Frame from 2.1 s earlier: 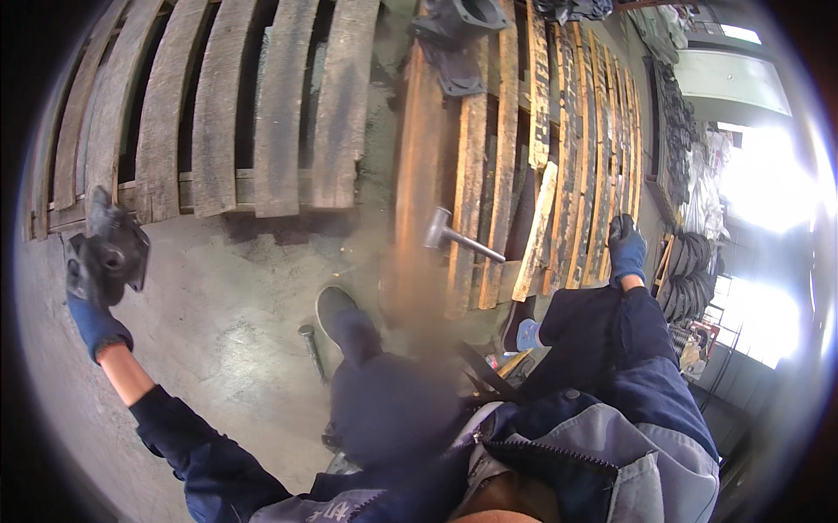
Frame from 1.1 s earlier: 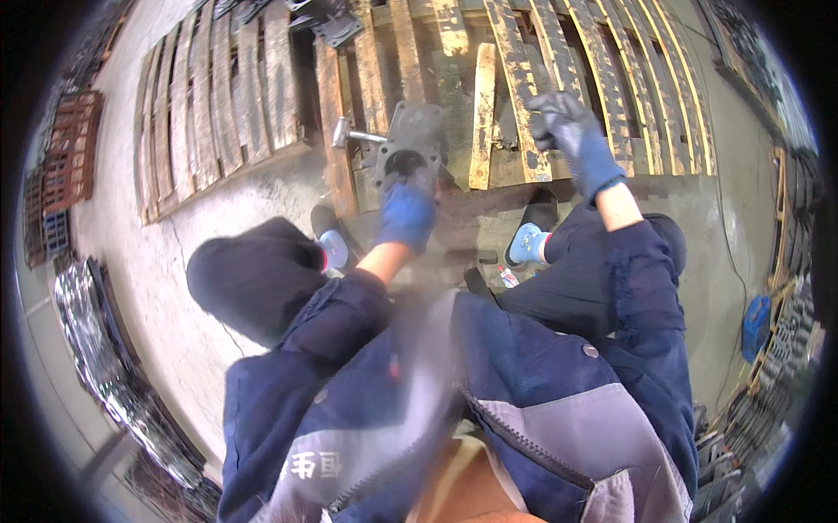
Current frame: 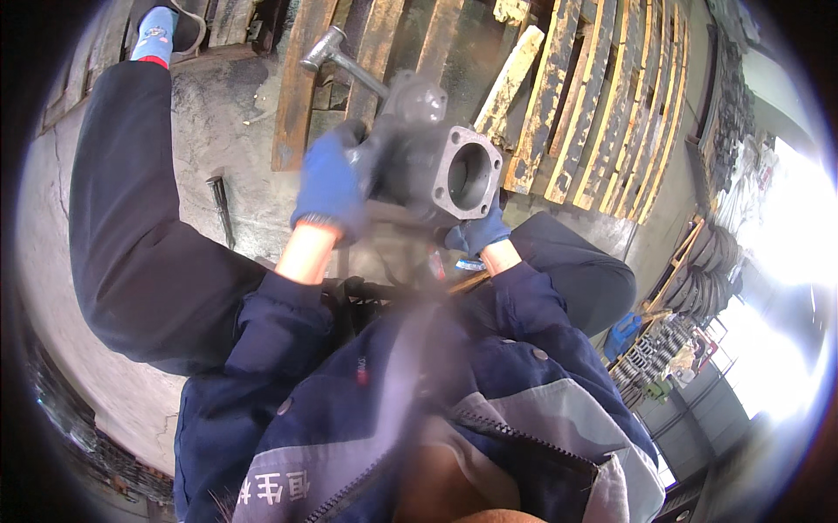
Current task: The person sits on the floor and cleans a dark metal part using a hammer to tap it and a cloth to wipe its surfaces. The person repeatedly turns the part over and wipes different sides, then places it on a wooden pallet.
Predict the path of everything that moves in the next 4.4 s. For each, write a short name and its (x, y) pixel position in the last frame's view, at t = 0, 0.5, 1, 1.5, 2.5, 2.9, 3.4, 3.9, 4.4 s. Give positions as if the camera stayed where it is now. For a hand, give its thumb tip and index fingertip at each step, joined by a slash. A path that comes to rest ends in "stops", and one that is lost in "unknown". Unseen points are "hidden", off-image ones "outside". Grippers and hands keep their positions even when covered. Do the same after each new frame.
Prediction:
dark cast metal housing with flange: (422, 160) (400, 163) (396, 151) (376, 140) (369, 137) (383, 139) (403, 142) (414, 144) (418, 152)
small thin metal scraper: hidden hidden (517, 175) (519, 205) (508, 199) (509, 200) (522, 193) (487, 155) (483, 162)
left hand: (377, 137)/(362, 144) (360, 131)/(340, 139) (350, 102)/(337, 106) (340, 79)/(335, 88) (330, 77)/(331, 77) (351, 78)/(345, 86) (368, 88)/(345, 84) (387, 88)/(361, 99) (393, 84)/(368, 103)
right hand: (452, 197)/(451, 178) (434, 237)/(430, 217) (501, 181)/(495, 170) (507, 213)/(511, 209) (504, 215)/(506, 211) (505, 214)/(507, 205) (530, 216)/(507, 193) (513, 173)/(499, 157) (520, 166)/(497, 151)

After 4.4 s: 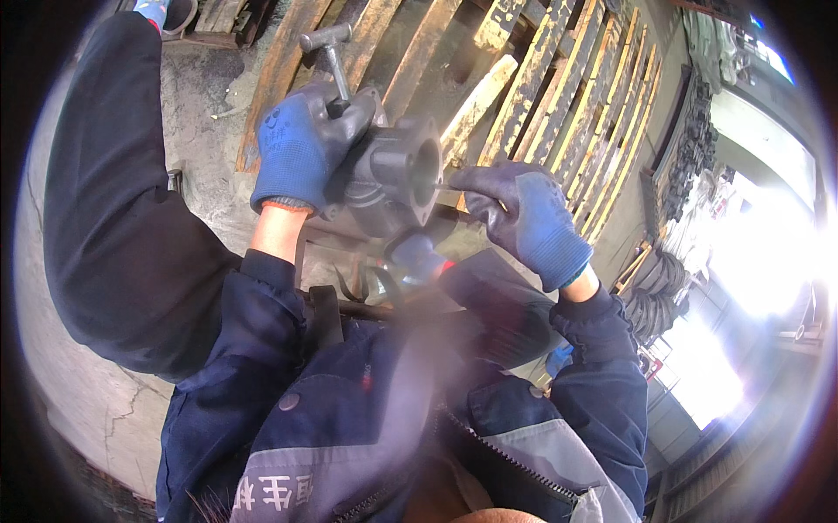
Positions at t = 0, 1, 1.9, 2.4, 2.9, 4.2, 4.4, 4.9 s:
right hand: (480, 192)/(460, 177) (488, 204)/(457, 189) (466, 195)/(452, 186) (460, 183)/(461, 184) (471, 207)/(470, 202) (457, 236)/(471, 205) (475, 201)/(450, 185) (461, 192)/(449, 178)

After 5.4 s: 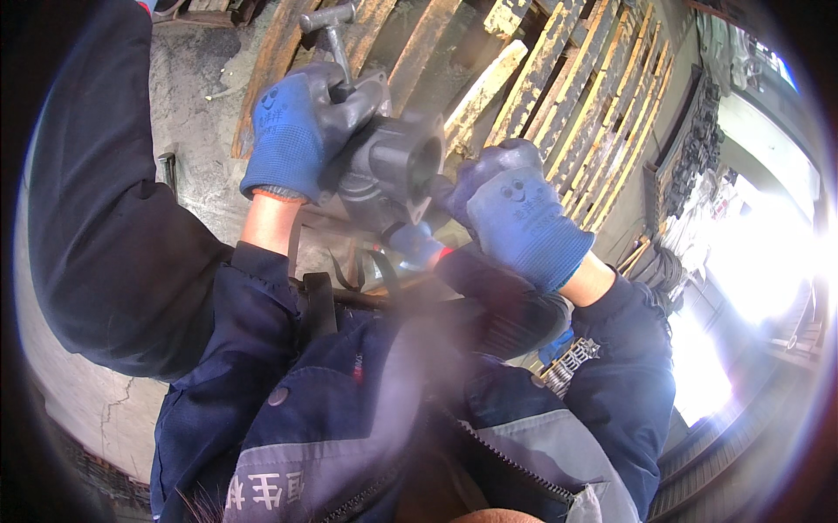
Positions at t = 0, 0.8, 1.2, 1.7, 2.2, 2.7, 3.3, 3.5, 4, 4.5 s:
left hand: (379, 89)/(334, 103) (379, 91)/(336, 91) (373, 87)/(333, 98) (378, 92)/(337, 100) (378, 90)/(338, 99) (383, 96)/(346, 100) (391, 96)/(355, 96) (391, 97)/(354, 95) (387, 95)/(352, 99) (392, 97)/(351, 91)
right hand: (472, 227)/(462, 200) (470, 190)/(447, 171) (468, 187)/(446, 165) (477, 205)/(450, 188) (479, 192)/(449, 183) (460, 232)/(454, 202) (461, 191)/(456, 187) (462, 202)/(463, 194) (460, 230)/(454, 205) (448, 239)/(455, 210)

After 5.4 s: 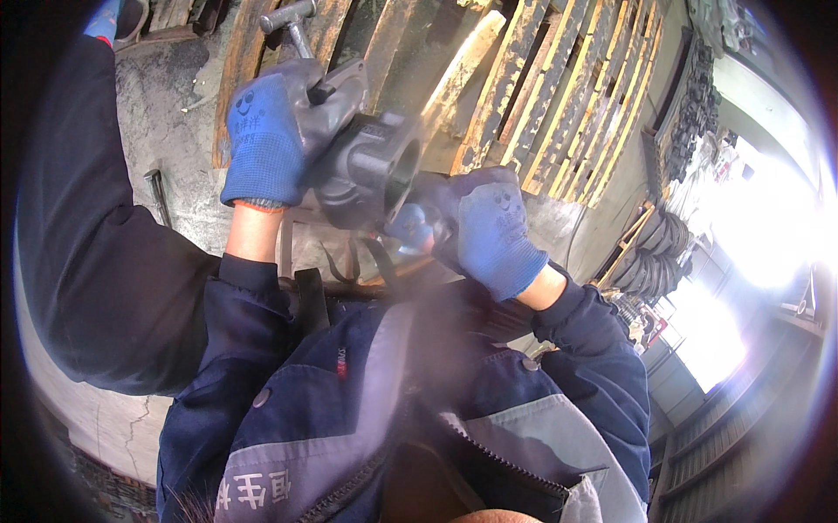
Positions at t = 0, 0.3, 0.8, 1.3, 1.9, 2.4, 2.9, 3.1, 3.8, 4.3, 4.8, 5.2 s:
dark cast metal housing with flange: (360, 157) (354, 153) (343, 145) (333, 142) (323, 137) (325, 139) (336, 141) (341, 144) (358, 151) stops
small thin metal scraper: hidden (477, 201) (470, 190) (454, 193) hidden hidden hidden hidden (415, 176) (415, 180) (422, 189) (419, 183)
left hand: (351, 91)/(312, 89) (341, 90)/(308, 95) (321, 73)/(295, 69) (311, 73)/(290, 73) (307, 72)/(279, 68) (309, 72)/(281, 68) (321, 76)/(296, 71) (323, 80)/(298, 71) (358, 79)/(313, 81) (358, 85)/(321, 84) (362, 80)/(318, 78) (363, 89)/(319, 73)
right hand: (435, 215)/(427, 192) (469, 193)/(476, 176) (454, 195)/(461, 197) (446, 202)/(441, 208) (434, 200)/(437, 203) (440, 196)/(442, 197) (446, 188)/(447, 192) (446, 188)/(438, 180) (451, 196)/(430, 178) (449, 207)/(433, 183) (444, 215)/(430, 189) (453, 193)/(430, 180)

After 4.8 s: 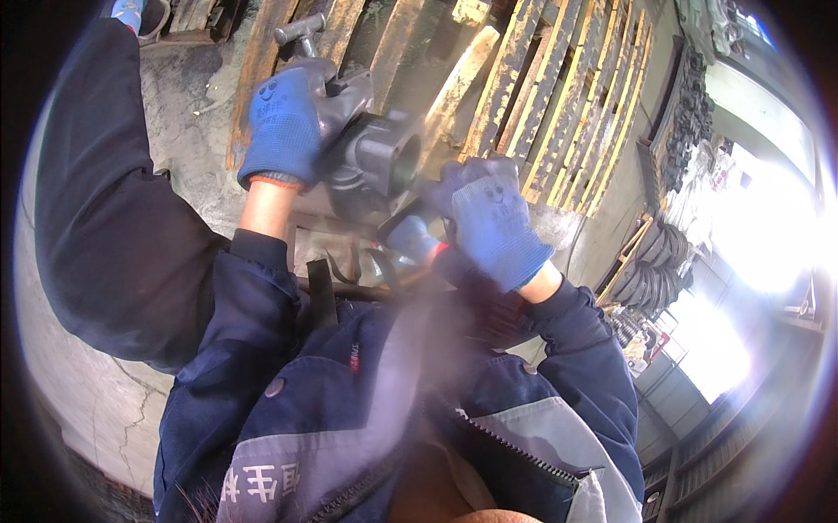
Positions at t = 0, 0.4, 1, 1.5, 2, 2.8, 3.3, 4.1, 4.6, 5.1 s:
left hand: (368, 84)/(327, 82) (369, 92)/(329, 78) (364, 92)/(335, 88) (364, 98)/(339, 84) (367, 91)/(332, 89) (368, 94)/(332, 80) stops
right hand: (444, 212)/(430, 186) (452, 191)/(430, 178) (446, 215)/(424, 189) (437, 181)/(426, 166) (445, 216)/(425, 187) (433, 216)/(424, 194) (433, 194)/(427, 182) (431, 193)/(430, 184) (435, 198)/(427, 176) (434, 219)/(432, 206)

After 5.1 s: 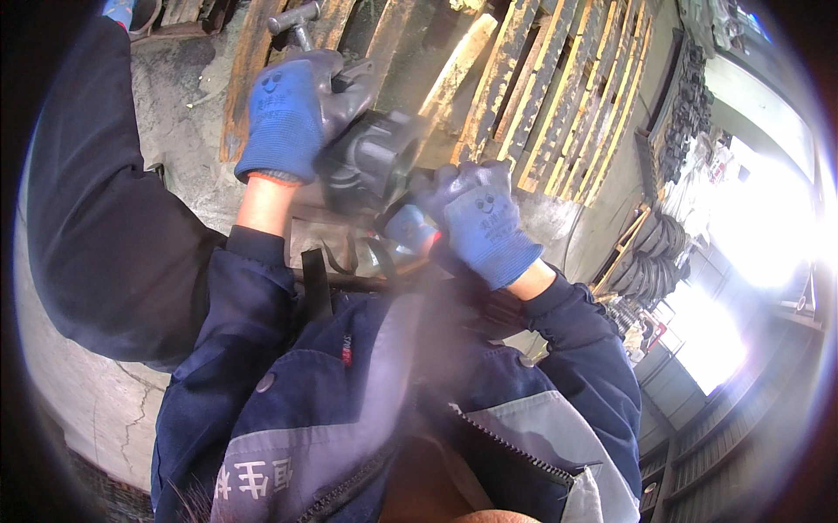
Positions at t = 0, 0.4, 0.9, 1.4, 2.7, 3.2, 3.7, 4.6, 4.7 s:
left hand: (369, 83)/(332, 62) (369, 87)/(333, 74) (373, 88)/(336, 68) (375, 86)/(336, 70) (362, 81)/(330, 75) (362, 85)/(327, 80) (364, 84)/(325, 72) stops
right hand: (432, 208)/(429, 195) (448, 211)/(434, 191) (419, 220)/(423, 195) (433, 215)/(426, 189) (427, 216)/(410, 179) (414, 203)/(415, 189) (419, 198)/(410, 191) (424, 213)/(415, 184) (423, 214)/(414, 183)

